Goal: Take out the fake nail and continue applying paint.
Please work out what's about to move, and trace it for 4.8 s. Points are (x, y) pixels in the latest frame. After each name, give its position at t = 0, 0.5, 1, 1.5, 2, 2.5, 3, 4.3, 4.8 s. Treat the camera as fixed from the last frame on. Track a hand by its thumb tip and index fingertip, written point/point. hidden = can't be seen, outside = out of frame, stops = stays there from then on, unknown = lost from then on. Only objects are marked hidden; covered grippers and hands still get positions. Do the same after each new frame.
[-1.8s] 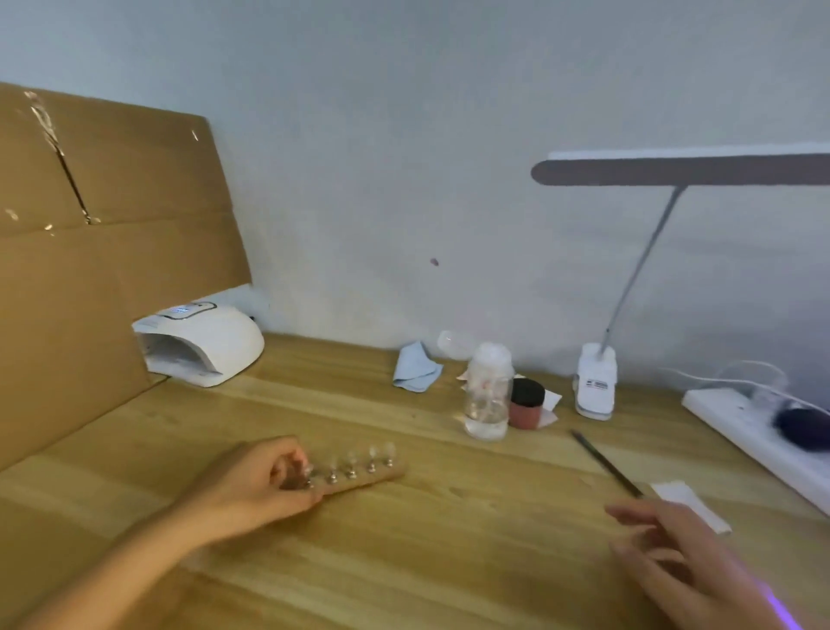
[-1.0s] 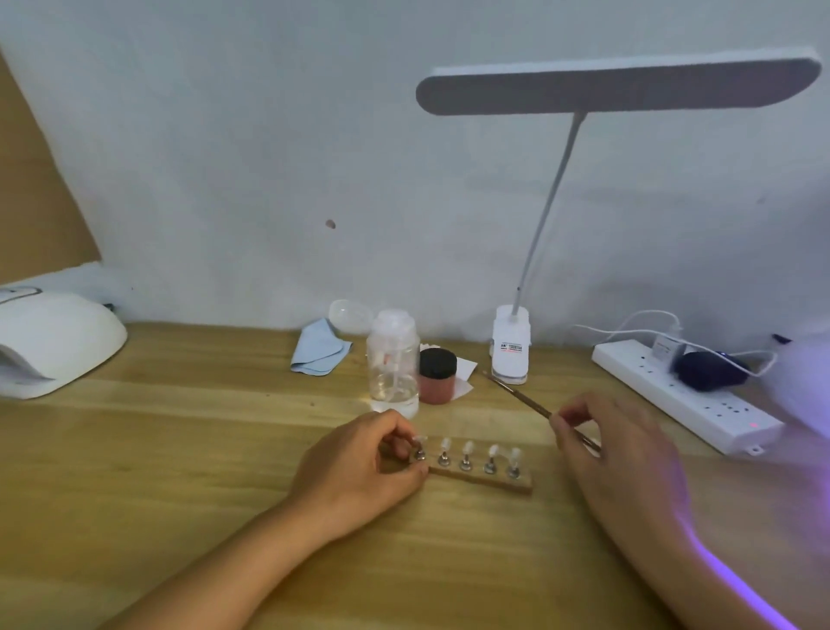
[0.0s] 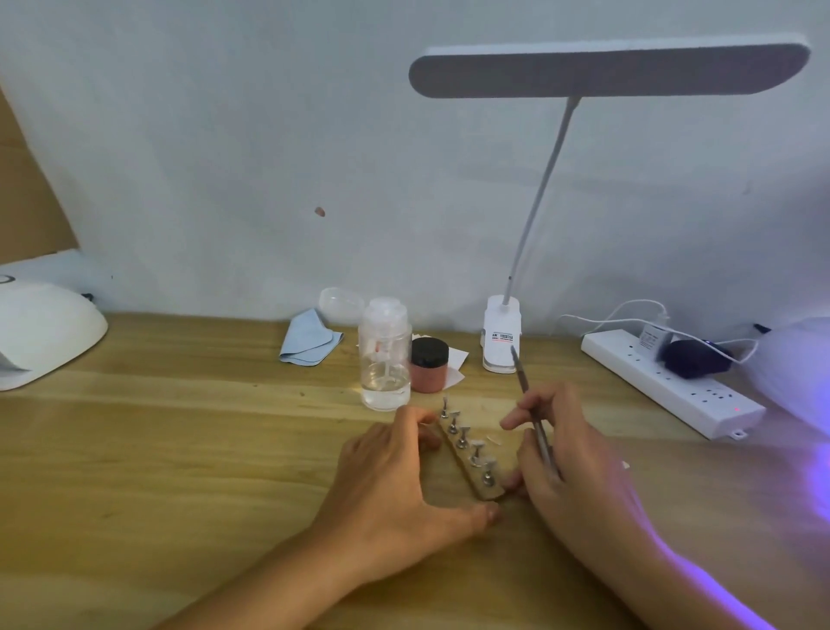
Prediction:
wooden nail stand base: (469, 457) (463, 448) (451, 438) (454, 437) (455, 438) (456, 438) (456, 438) (468, 447) (467, 437)
thin nail brush: (534, 413) (537, 412) (544, 403) (554, 399) (557, 394) (553, 393) (530, 410) (516, 415) (539, 399)
fake nail on metal peg: (489, 473) (420, 444) (410, 431) (412, 426) (413, 423) (414, 421) (415, 424) (481, 464) (510, 431)
left hand: (504, 516)/(445, 413) (429, 459)/(412, 415) (412, 448)/(413, 408) (411, 443)/(413, 416) (417, 436)/(412, 428) (420, 434)/(414, 430) (421, 437)/(417, 423) (407, 471)/(450, 445) (372, 400)/(343, 376)
right hand: (523, 437)/(514, 411) (508, 447)/(522, 411) (528, 444)/(526, 411) (543, 429)/(534, 400) (552, 434)/(536, 402) (541, 435)/(537, 407) (506, 444)/(508, 406) (466, 491)/(499, 430) (513, 449)/(520, 409)

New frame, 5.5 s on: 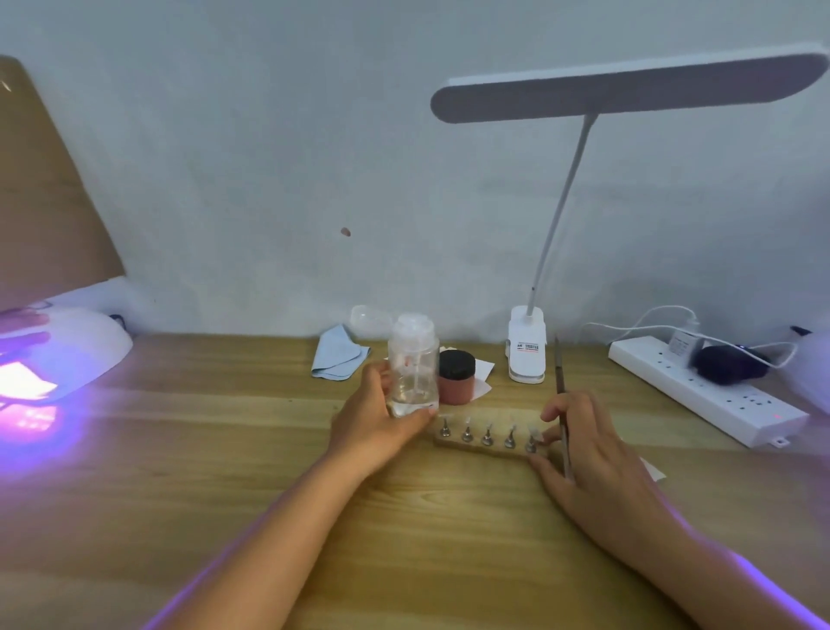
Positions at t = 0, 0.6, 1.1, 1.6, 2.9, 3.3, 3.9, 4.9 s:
wooden nail stand base: (488, 446) (468, 468) (465, 472) (465, 471) hidden hidden hidden hidden
thin nail brush: (563, 409) (542, 419) (539, 421) (540, 424) (560, 458) (570, 467) (573, 470) (571, 464)
clear flip-top bottle: (412, 365) (357, 352) stops
pink gel jar: (455, 387) (455, 387) (453, 389) (445, 364) (483, 498) (496, 504) (497, 499) (506, 495)
black jar lid: (455, 362) (455, 362) (453, 365) (446, 343) (521, 496) (535, 501) (534, 498) (546, 491)
fake nail on metal peg: (532, 442) (514, 458) (512, 457) (511, 455) hidden hidden hidden hidden
left hand: (436, 408)/(395, 362) (373, 385)/(320, 359) (453, 389)/(420, 361) (471, 362)/(430, 344) (519, 528)/(497, 457) (531, 537)/(513, 463) (528, 540)/(512, 462) (526, 526)/(517, 453)
right hand: (530, 459)/(541, 423) (515, 477)/(526, 440) (515, 480)/(521, 441) (519, 477)/(526, 440) (497, 539)/(540, 484) (517, 531)/(554, 481) (505, 532)/(548, 477) (521, 505)/(550, 463)

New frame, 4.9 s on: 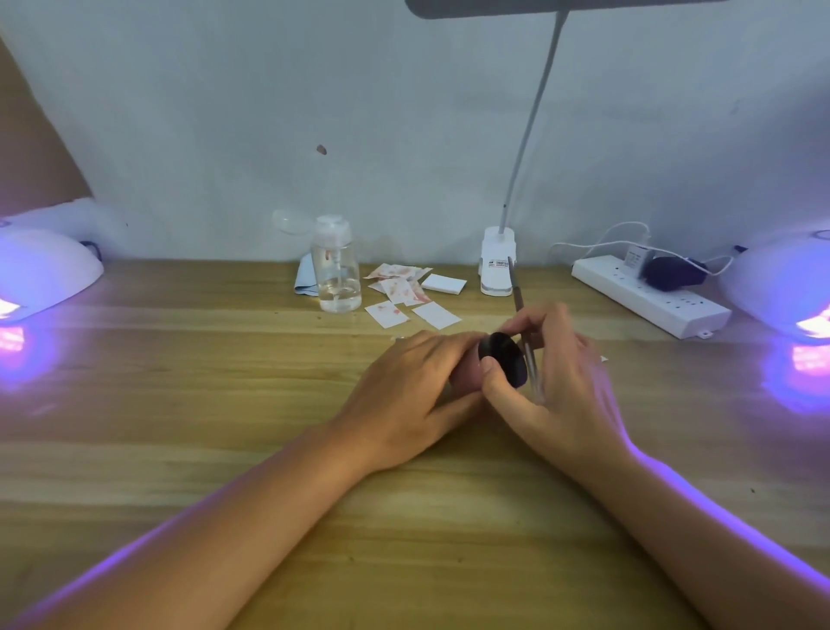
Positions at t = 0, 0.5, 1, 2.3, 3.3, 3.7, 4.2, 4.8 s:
thin nail brush: (525, 333) (524, 339) (629, 303) (578, 326) (529, 362) (530, 362) (525, 361) (562, 332)
pink gel jar: (472, 368) (468, 369) (469, 355) (457, 370) (462, 381) (463, 385) (464, 384) (458, 374)
black jar lid: (504, 360) (500, 360) (588, 321) hidden (613, 346) stops
left hand: (488, 389)/(483, 339) (489, 391)/(478, 338) (491, 381)/(471, 328) (490, 401)/(457, 329) (485, 411)/(466, 338) (484, 415)/(470, 342) (485, 416)/(469, 345) (484, 407)/(465, 348)
right hand: (482, 367)/(509, 335) (473, 364)/(510, 338) (574, 334)/(611, 297) (589, 301)/(549, 323) (512, 353)/(505, 355) (514, 350)/(505, 355) (511, 352)/(503, 357) (583, 308)/(545, 327)

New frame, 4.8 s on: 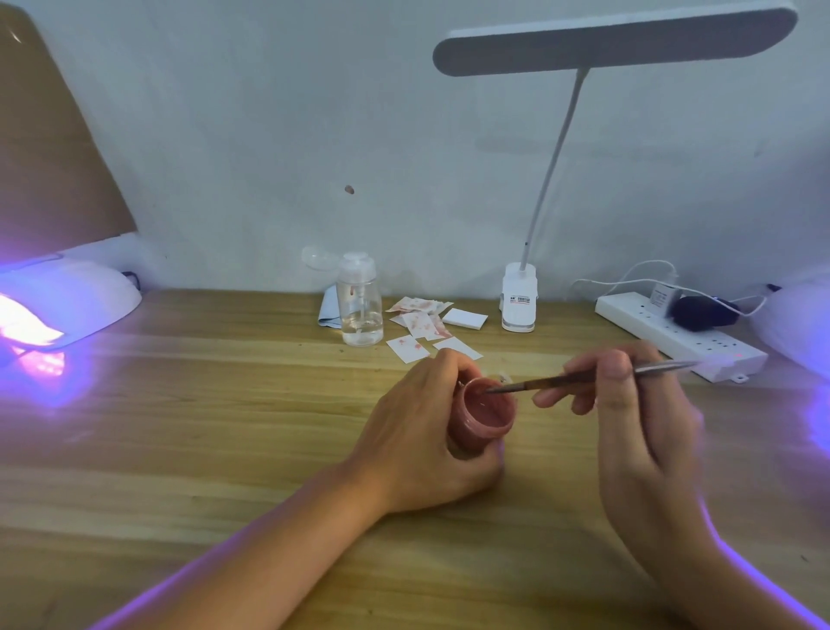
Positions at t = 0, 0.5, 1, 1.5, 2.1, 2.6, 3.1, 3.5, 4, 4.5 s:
wooden nail stand base: hidden (464, 399) (464, 399) (466, 397) (470, 399) (472, 399) (481, 413) (483, 414) (484, 400) (484, 378)
thin nail brush: (590, 377) (599, 355) (617, 371) (641, 391) (616, 400) (634, 397) (569, 410) (565, 414) (561, 416) (541, 423)
pink gel jar: (482, 414) (411, 332) (364, 350) stops
fake nail on metal peg: hidden (502, 385) (502, 385) (505, 384) (510, 386) (511, 386) (527, 404) (532, 407) (535, 407) (523, 415)
left hand: (509, 449)/(489, 387) (440, 349)/(410, 311) (377, 361)/(356, 331) (432, 407)/(422, 377) (430, 407)/(430, 386) (431, 405)/(430, 384) (439, 412)/(444, 390) (441, 411)/(446, 390) (445, 402)/(443, 387) (450, 362)/(445, 336)
right hand: (612, 353)/(572, 371) (636, 334)/(595, 347) (586, 354)/(597, 358) (575, 365)/(568, 367) (552, 385)/(556, 387) (576, 365)/(566, 366) (524, 423)/(549, 385) (528, 415)/(538, 384) (535, 422)/(540, 386) (522, 426)/(530, 400)

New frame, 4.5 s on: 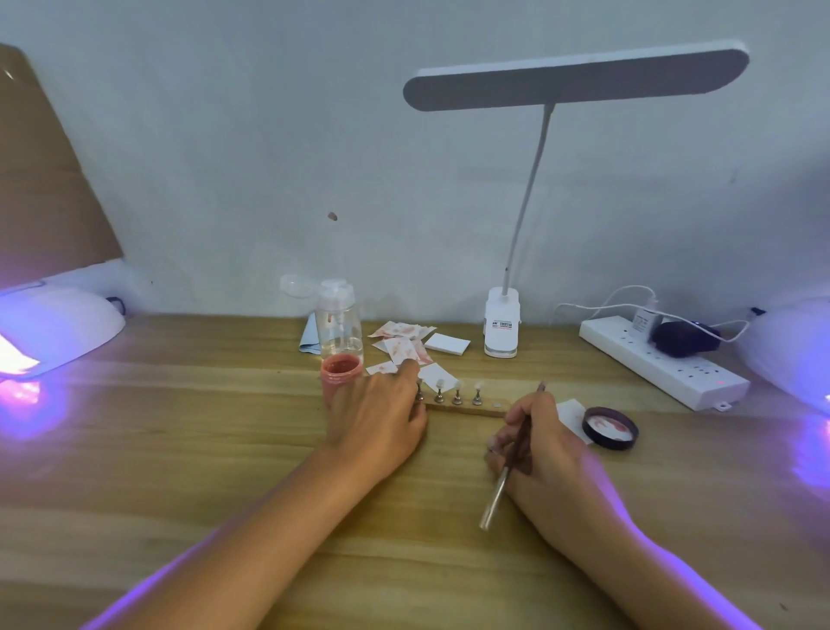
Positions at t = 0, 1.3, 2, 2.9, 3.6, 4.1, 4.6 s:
thin nail brush: (514, 455) (509, 450) (574, 418) (615, 425) (589, 440) (602, 437) (597, 458)
pink gel jar: (341, 374) (427, 439) (399, 411) (370, 397) stops
fake nail on metal peg: (494, 447) hidden (481, 451) (488, 448) (468, 440) (465, 441) (461, 442)
left hand: (424, 389)/(421, 363) (447, 470)/(427, 411) (423, 435)/(402, 370) (500, 457)/(489, 450) (476, 454)/(473, 446) (476, 452)/(470, 446) (469, 451)/(474, 446)
right hand: (496, 457)/(501, 431) (454, 453)/(470, 446) (517, 393)/(534, 414) (541, 395)/(536, 403) (506, 413)/(521, 436) (518, 403)/(529, 426) (509, 422)/(522, 423)

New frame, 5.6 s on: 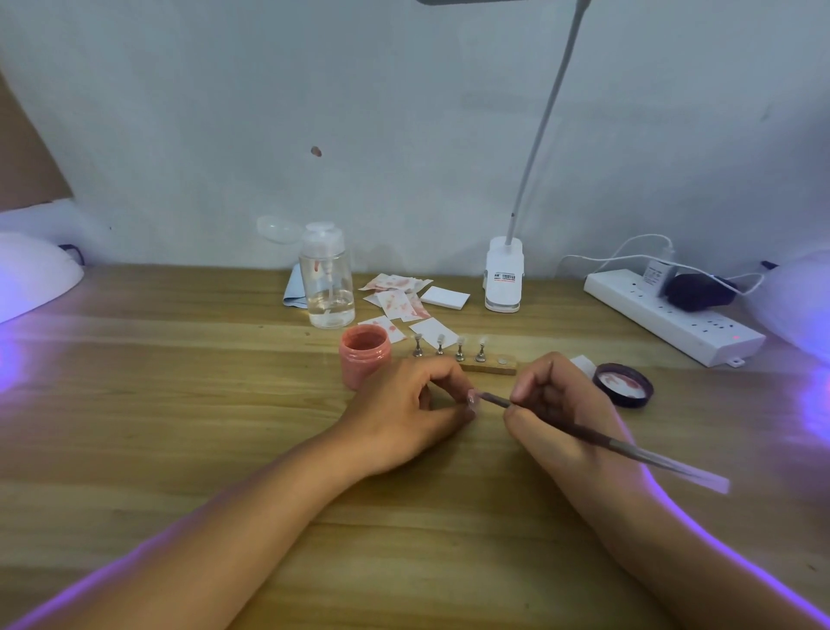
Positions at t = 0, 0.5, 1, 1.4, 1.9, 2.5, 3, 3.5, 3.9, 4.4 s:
thin nail brush: (602, 440) (601, 438) (601, 438) (603, 434) (543, 330) (409, 292) (597, 379) (597, 388) stops
fake nail on metal peg: (473, 399) (478, 404) (479, 405) (481, 404) (467, 389) (467, 391) (465, 391) (464, 391) (465, 391) (457, 390)
left hand: (477, 406)/(473, 407) (478, 411)/(479, 411) (475, 412)/(480, 408) (477, 410)/(477, 409) (467, 402)/(474, 400) (472, 401)/(475, 396) (473, 399)/(482, 395) (471, 405)/(473, 397) (470, 403)/(474, 398) (468, 394)/(474, 390)
right hand: (487, 408)/(509, 401) (499, 409)/(510, 400) (498, 410)/(509, 405) (504, 403)/(514, 398) (477, 327)/(463, 320) (385, 309)/(392, 310) (519, 374)/(525, 385) (517, 383)/(523, 388) (522, 381)/(528, 386) (524, 373)/(524, 379)

